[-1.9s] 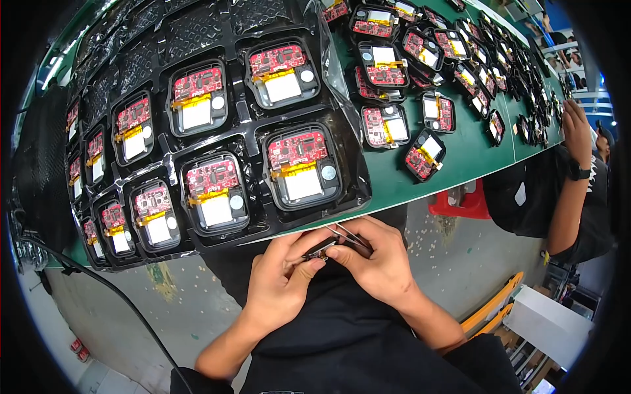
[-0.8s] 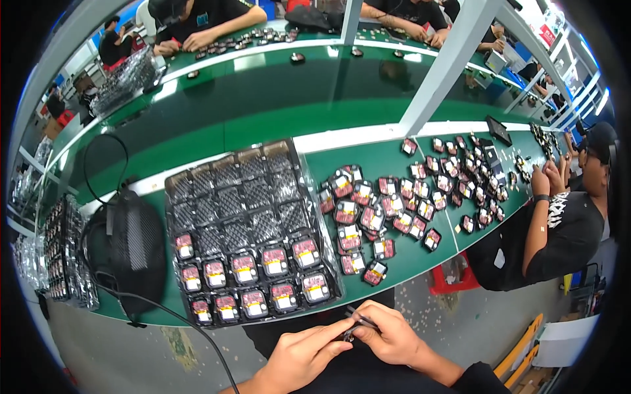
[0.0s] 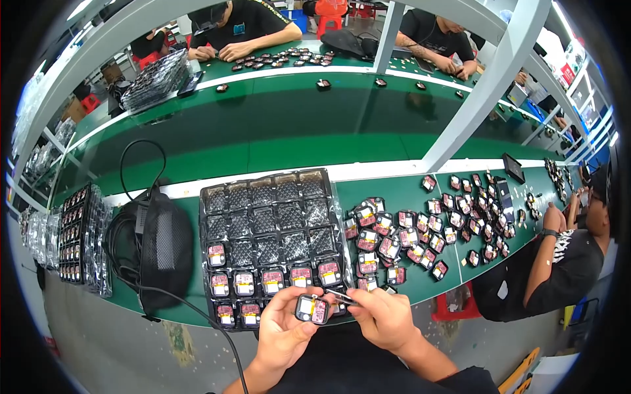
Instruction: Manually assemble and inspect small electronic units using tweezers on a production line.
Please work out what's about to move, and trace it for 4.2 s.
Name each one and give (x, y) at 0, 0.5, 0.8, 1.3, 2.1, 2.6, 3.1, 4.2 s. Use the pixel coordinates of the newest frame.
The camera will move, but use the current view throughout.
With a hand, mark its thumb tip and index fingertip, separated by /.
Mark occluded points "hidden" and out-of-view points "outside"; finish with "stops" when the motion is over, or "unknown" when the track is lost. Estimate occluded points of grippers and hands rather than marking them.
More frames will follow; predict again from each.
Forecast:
metal tweezers: (344, 297) (336, 307) (335, 306) (336, 306) (339, 308) (372, 290) hidden (388, 265)
black unit with red circuit board: (313, 309) (318, 315) (319, 315) (320, 313) (323, 314) (300, 311) hidden (238, 249)
left hand: (312, 323)/(305, 285) (323, 333)/(308, 294) (325, 332)/(309, 292) (326, 328)/(312, 293) (329, 328)/(314, 294) (314, 329)/(288, 295) (251, 256)/(245, 250) (235, 267)/(225, 251)
right hand: (348, 307)/(350, 289) (357, 311)/(347, 302) (346, 312)/(346, 301) (350, 311)/(348, 302) (350, 312)/(351, 304) (376, 292)/(374, 285) (373, 284)/(378, 282) (374, 275)/(389, 262)

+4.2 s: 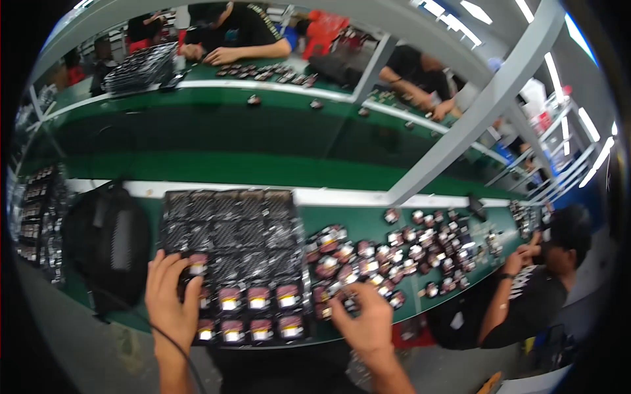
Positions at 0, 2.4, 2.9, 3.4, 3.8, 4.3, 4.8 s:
metal tweezers: (345, 294) (343, 314) (321, 352) (297, 376) (301, 347) (297, 349) (292, 355)
black unit with red circuit board: hidden (327, 301) (299, 333) (265, 368) (263, 354) (273, 360) (278, 366)
right hand: (331, 303)/(346, 291) (321, 318)/(342, 297) (301, 351)/(321, 324) (277, 386)/(288, 352) (285, 369)/(297, 336) (290, 353)/(287, 340) (292, 356)/(289, 347)

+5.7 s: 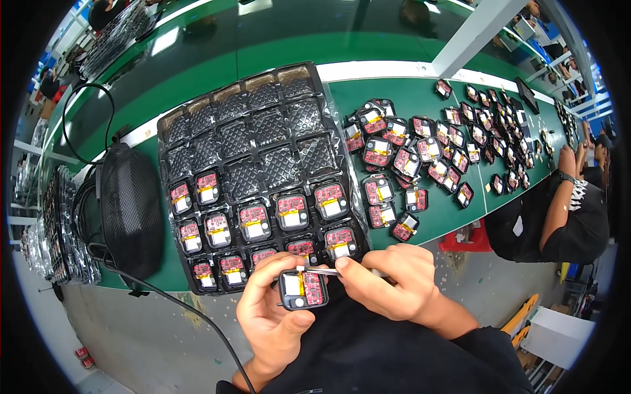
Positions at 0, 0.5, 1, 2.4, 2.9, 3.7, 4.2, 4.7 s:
metal tweezers: (330, 272) (331, 276) (325, 275) (324, 266) (322, 267) (325, 268) (331, 270) (411, 226)
black unit with red circuit board: (303, 290) (307, 289) (307, 289) (305, 281) (306, 282) (307, 281) (305, 283) (237, 192)
left hand: (310, 319)/(289, 258) (313, 320)/(288, 254) (314, 317)/(295, 257) (315, 307)/(293, 253) (310, 309)/(290, 251) (310, 304)/(287, 249) (315, 306)/(292, 252) (248, 204)/(232, 204)
right hand: (352, 275)/(339, 260) (353, 277)/(342, 263) (342, 276)/(338, 265) (344, 271)/(337, 258) (343, 274)/(339, 260) (344, 274)/(339, 263) (347, 273)/(342, 259) (403, 235)/(413, 217)

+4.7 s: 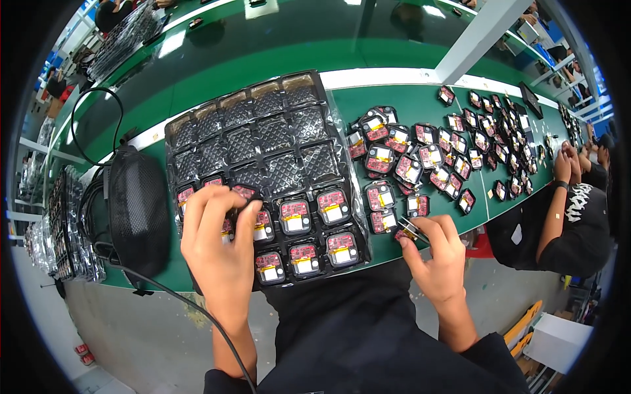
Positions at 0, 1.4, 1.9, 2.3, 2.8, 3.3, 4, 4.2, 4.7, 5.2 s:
metal tweezers: (413, 230) (410, 239) (409, 248) (390, 300) (357, 307) (388, 290) (354, 265) stops
black unit with red circuit board: (244, 195) (249, 182) (243, 181) (250, 179) stops
black unit with red circuit board: (406, 234) (404, 242) (402, 244) (376, 285) (342, 276) (352, 280) (341, 276) stops
left hand: (254, 207)/(238, 206) (254, 179)/(242, 158) (241, 176)/(225, 158) (361, 314)/(351, 262) (343, 279)/(339, 258) (340, 296)/(344, 246) (344, 303)/(323, 246) (344, 302)/(322, 244) (350, 302)/(325, 249) (351, 301)/(327, 250)
right hand: (404, 240)/(415, 222) (396, 251)/(416, 224) (390, 256)/(414, 226) (361, 308)/(386, 261) (355, 294)/(356, 265) (358, 317)/(375, 252) (365, 270)/(373, 258) stops

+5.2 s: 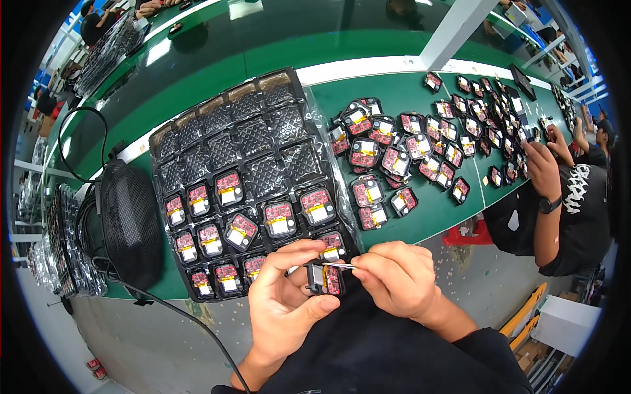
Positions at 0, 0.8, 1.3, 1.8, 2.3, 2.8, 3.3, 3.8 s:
metal tweezers: (342, 265) (340, 264) (342, 263) (340, 262) (416, 220) (407, 228) stops
black unit with red circuit board: (325, 279) (325, 277) (325, 276) (326, 273) (277, 237) (274, 177) (271, 174) (269, 173)
right hand: (353, 269)/(358, 260) (351, 267)/(356, 258) (351, 268)/(357, 256) (350, 268)/(354, 259) (408, 225)/(417, 209) (397, 229)/(412, 217) stops

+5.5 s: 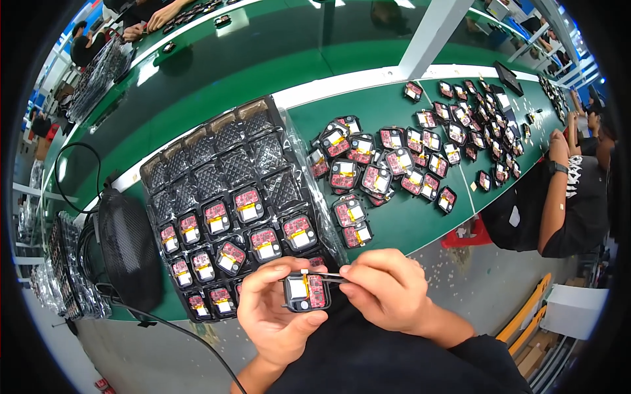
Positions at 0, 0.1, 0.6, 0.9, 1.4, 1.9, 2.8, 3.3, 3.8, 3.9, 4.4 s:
metal tweezers: (332, 278) (328, 277) (328, 280) (328, 280) (324, 278) (358, 246) (377, 267) (377, 265) (373, 258) (372, 258) (362, 273)
black unit with red circuit board: (307, 292) (309, 293) (311, 296) (311, 295) (311, 292) (301, 290) (277, 208) (297, 233) (312, 292) (309, 298) (324, 293)
black unit with red circuit board: (357, 234) (357, 234) (357, 234) (357, 234) (357, 234) (357, 234) (378, 247) (378, 247) (373, 241) stops
left hand: (330, 322)/(283, 268) (330, 321)/(285, 268) (332, 322)/(291, 269) (333, 320)/(293, 269) (332, 312)/(294, 266) (323, 309)/(285, 271) (293, 220)/(274, 196) (311, 254)/(276, 206) (323, 325)/(287, 261) (319, 333)/(286, 268) (332, 329)/(305, 268)
right hand: (338, 288)/(342, 269) (341, 284)/(344, 271) (337, 284)/(341, 271) (334, 284)/(339, 274) (333, 284)/(337, 271) (362, 254)/(365, 244) (367, 264)/(384, 252) (370, 263)/(384, 253) (369, 257)/(380, 246) (368, 257)/(379, 245) (372, 276)/(370, 256)

